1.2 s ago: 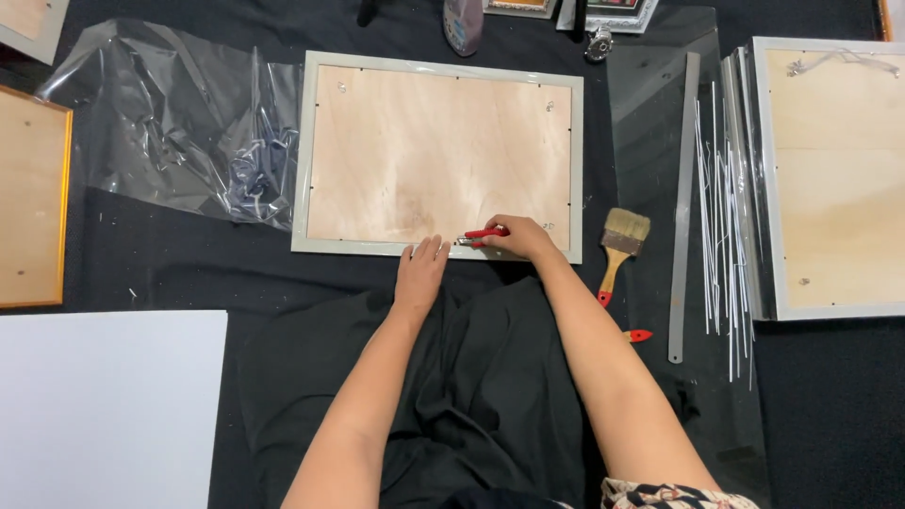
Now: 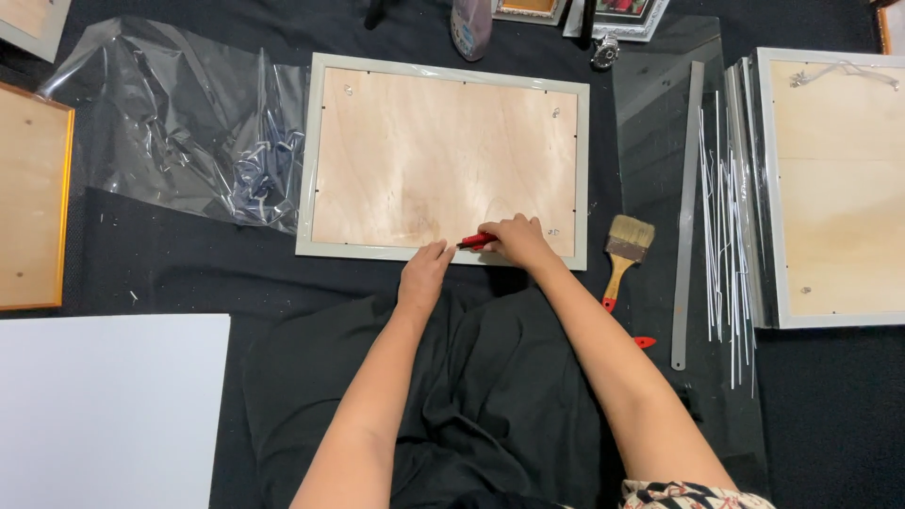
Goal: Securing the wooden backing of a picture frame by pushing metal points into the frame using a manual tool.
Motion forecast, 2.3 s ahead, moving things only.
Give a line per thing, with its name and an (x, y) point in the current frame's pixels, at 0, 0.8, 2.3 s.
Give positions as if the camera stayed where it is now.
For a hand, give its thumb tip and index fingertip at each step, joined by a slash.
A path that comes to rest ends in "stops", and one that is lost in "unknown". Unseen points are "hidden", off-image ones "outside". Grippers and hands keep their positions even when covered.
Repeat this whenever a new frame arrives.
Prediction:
red-handled pliers: (478, 242) (478, 250) (577, 246)
left hand: (444, 261)/(454, 247) (443, 260)/(453, 248) (516, 266)/(523, 247)
right hand: (486, 249)/(480, 232) (487, 262)/(477, 244) (575, 250)/(581, 241)

